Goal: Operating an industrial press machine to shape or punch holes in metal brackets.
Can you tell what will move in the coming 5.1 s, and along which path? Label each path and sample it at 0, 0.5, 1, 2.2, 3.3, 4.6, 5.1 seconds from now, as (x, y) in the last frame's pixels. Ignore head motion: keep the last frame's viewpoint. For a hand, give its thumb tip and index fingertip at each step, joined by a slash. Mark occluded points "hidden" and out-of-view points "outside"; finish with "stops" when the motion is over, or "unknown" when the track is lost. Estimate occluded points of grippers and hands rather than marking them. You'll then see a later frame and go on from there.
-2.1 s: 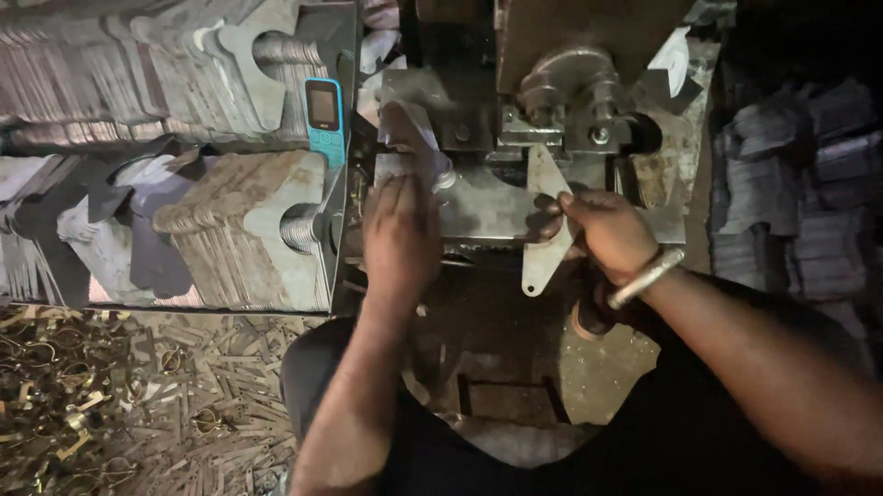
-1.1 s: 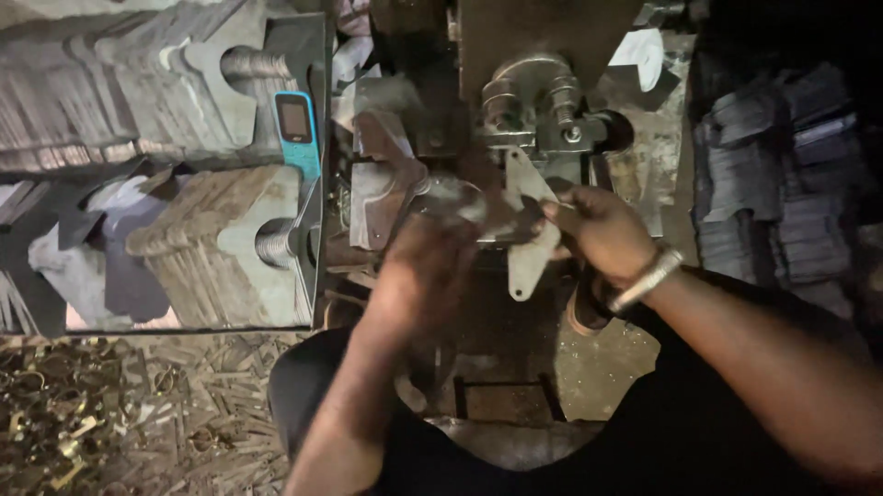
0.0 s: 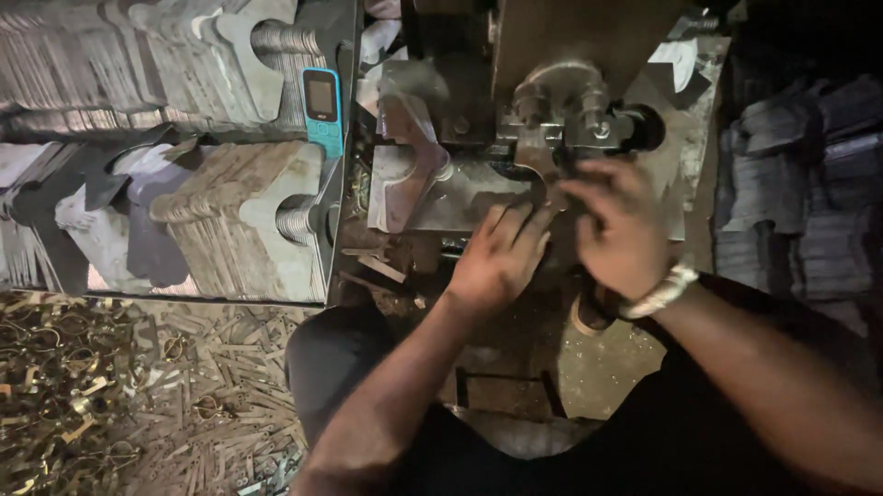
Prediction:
flat metal bracket: (545, 179) (552, 207) (605, 201) (655, 114) (656, 132) (656, 132) hidden
flat metal bracket: (424, 163) (424, 163) hidden (514, 178) (519, 219) (605, 188) (655, 135)
flat metal bracket: hidden hidden hidden (410, 162) (410, 162) (535, 183) (537, 181)
left hand: (541, 241)/(542, 214) (425, 197)/(398, 150) (457, 209)/(459, 183) (523, 230)/(523, 197) (517, 252)/(507, 204) (511, 241)/(521, 210) (535, 229)/(534, 191)
right hand: (585, 216)/(566, 185) (555, 199)/(544, 207) (639, 184)/(649, 192) (673, 86)/(673, 79) (542, 241)/(525, 218) (613, 181)/(611, 178) (661, 99)/(666, 91)

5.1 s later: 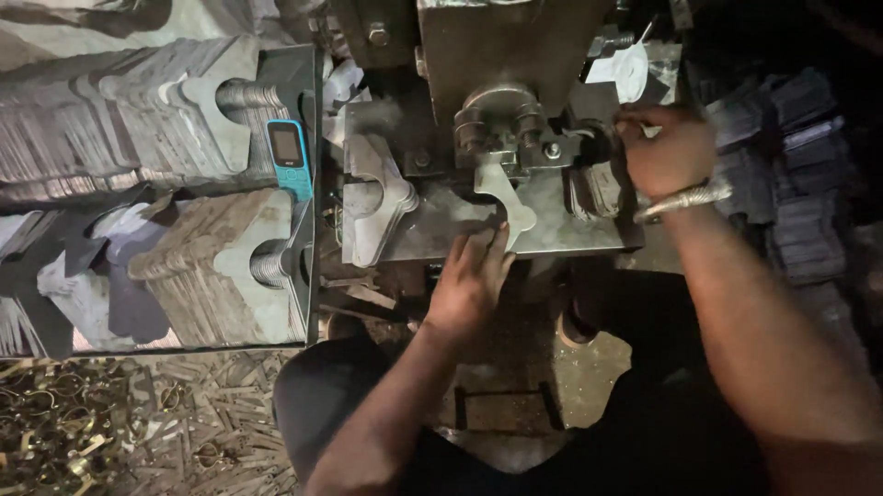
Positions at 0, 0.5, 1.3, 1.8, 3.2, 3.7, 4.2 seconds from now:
flat metal bracket: (510, 209) (502, 192) (510, 223) (510, 223) hidden hidden hidden
flat metal bracket: (392, 193) (392, 193) (392, 193) (443, 218) hidden hidden (539, 228)
left hand: (511, 259)/(506, 222) (511, 258)/(509, 226) (387, 234)/(376, 208) (413, 246)/(413, 217) (543, 239)/(529, 202) (402, 228)/(388, 203) (421, 235)/(418, 219)
right hand: (624, 121)/(629, 113) (538, 241)/(508, 203) (510, 194)/(500, 207) (516, 202)/(506, 208) unknown

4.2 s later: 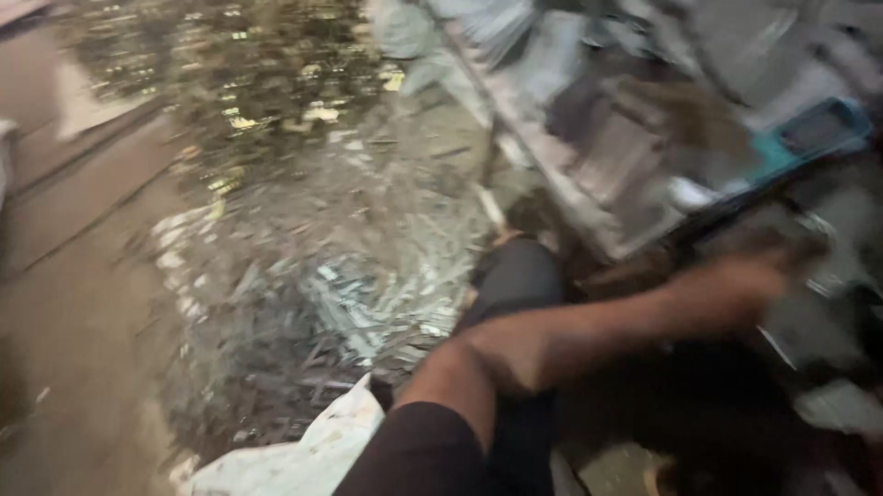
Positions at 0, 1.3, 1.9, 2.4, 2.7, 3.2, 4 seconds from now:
flat metal bracket: (844, 406) outside outside outside outside outside hidden
flat metal bracket: hidden (872, 279) (872, 279) (872, 279) (872, 279) outside outside
left hand: (762, 286)/(779, 275) (841, 440)/outside (842, 437)/outside (825, 326)/(867, 284) (794, 298)/(824, 266) (813, 324)/(861, 308) (844, 439)/outside
right hand: (825, 408)/(835, 378) outside (869, 443)/outside outside/(873, 410) outside/(874, 387) outside/(882, 390) outside

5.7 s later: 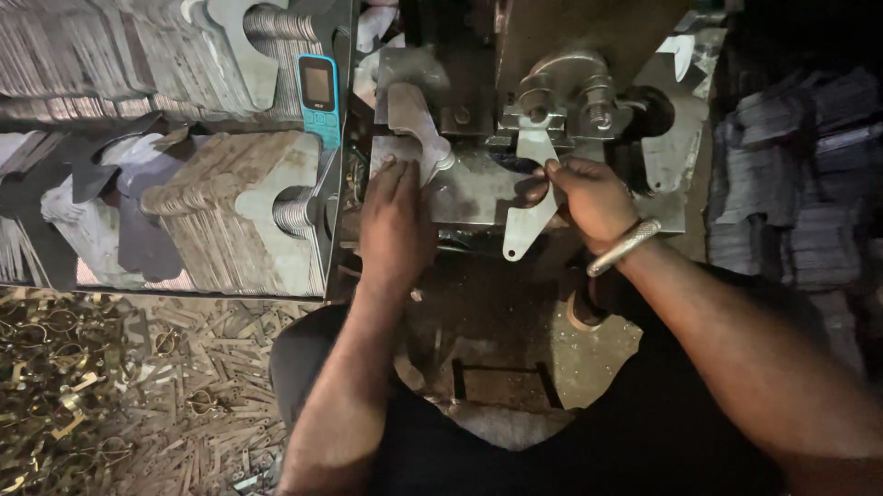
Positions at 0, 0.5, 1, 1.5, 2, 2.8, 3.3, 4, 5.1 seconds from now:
flat metal bracket: (544, 193) (623, 193) (703, 137) (686, 130) (686, 130) (686, 130) (686, 130) hidden hidden
flat metal bracket: (429, 143) (421, 138) (558, 187) (559, 183) (543, 164) (543, 192) (548, 191) (693, 132) (693, 132)
flat metal bracket: hidden hidden (431, 155) (431, 155) (431, 155) (431, 155) (491, 177) (551, 178) (555, 203)
left hand: (421, 192)/(413, 160) (418, 191)/(410, 158) (547, 242)/(550, 205) (548, 241)/(549, 200) (543, 246)/(543, 211) (419, 195)/(411, 168) (460, 220)/(463, 198) (550, 237)/(552, 200) (430, 199)/(412, 165)
right hand: (551, 161)/(536, 175) (636, 184)/(630, 179) (728, 115)/(724, 114) (697, 107)/(699, 95) (559, 228)/(538, 187) (552, 163)/(540, 177) (563, 175)/(548, 183) (695, 94)/(704, 87) (561, 181)/(547, 196)

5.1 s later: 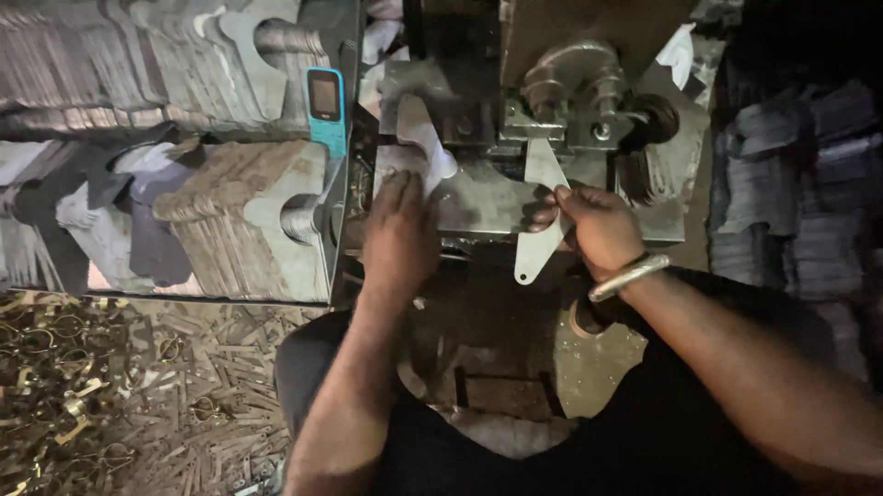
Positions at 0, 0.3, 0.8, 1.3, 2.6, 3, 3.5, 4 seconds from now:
flat metal bracket: (552, 211) (545, 202) (549, 200) (685, 145) (683, 162) (683, 162) (683, 162) hidden
flat metal bracket: (433, 154) (433, 154) (498, 187) (552, 189) (550, 216) (508, 231) (524, 217) (641, 138)
left hand: (431, 205)/(415, 172) (422, 207)/(417, 176) (468, 229)/(476, 201) (548, 241)/(546, 206) (398, 210)/(413, 186) (401, 244)/(365, 225) (427, 220)/(435, 220) (415, 259)/(418, 264)
right hand: (558, 190)/(544, 204) (551, 175)/(539, 188) (562, 184)/(553, 187) (713, 129)/(716, 121) (560, 189)/(548, 204) (526, 189)/(514, 199) (541, 206)/(540, 190) (667, 105)/(685, 91)

